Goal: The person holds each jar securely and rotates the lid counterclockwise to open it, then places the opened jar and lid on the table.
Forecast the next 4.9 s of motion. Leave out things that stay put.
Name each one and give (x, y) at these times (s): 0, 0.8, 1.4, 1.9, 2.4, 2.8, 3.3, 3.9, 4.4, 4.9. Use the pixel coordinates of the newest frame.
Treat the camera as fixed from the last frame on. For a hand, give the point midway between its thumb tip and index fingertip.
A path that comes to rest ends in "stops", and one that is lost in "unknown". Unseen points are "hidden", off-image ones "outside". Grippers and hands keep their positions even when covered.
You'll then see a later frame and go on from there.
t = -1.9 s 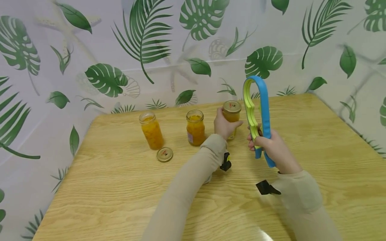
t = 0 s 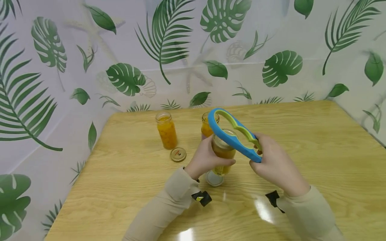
glass jar of yellow fruit with yellow label: (223, 155) (216, 157) (214, 159) (216, 159) (222, 166) (224, 173) (225, 167) (233, 139) (245, 126) (246, 125)
gold metal jar lid with white underside: (225, 138) (216, 139) (210, 134) (211, 130) (218, 138) (222, 150) (229, 143) (276, 122) (278, 155) (275, 157)
blue and green jar opener: (238, 137) (219, 137) (213, 136) (214, 136) (221, 146) (223, 155) (228, 144) (278, 130) (274, 164) (269, 166)
left hand: (235, 146) (226, 145) (221, 141) (227, 144) (233, 152) (235, 159) (235, 157) (245, 134) (254, 120) (255, 118)
right hand: (253, 145) (242, 140) (235, 139) (237, 136) (241, 138) (242, 144) (247, 139) (271, 148) (270, 171) (262, 170)

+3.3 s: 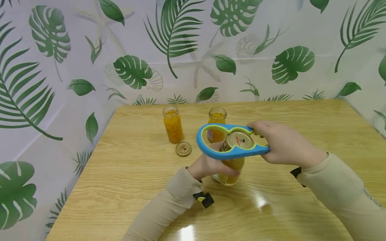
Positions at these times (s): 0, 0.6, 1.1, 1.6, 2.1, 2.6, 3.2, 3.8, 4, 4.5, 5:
glass jar of yellow fruit with yellow label: (232, 164) (241, 137) (252, 124) (253, 123) (258, 122) stops
gold metal jar lid with white underside: (240, 141) (290, 120) (291, 154) (286, 156) (291, 153) (286, 153) (281, 154) (274, 155) (259, 163) stops
blue and green jar opener: (236, 141) (288, 129) (282, 163) (276, 165) (277, 165) (274, 165) (272, 165) (270, 164) (268, 164) (283, 152) (304, 143)
left hand: (243, 155) (253, 132) (262, 118) (263, 116) (267, 116) (266, 115) (263, 117) (248, 130) (240, 135) (224, 146) (214, 148)
right hand: (256, 137) (280, 146) (277, 170) (269, 169) (278, 169) (275, 169) (271, 169) (267, 168) (267, 169) (279, 162) (297, 155)

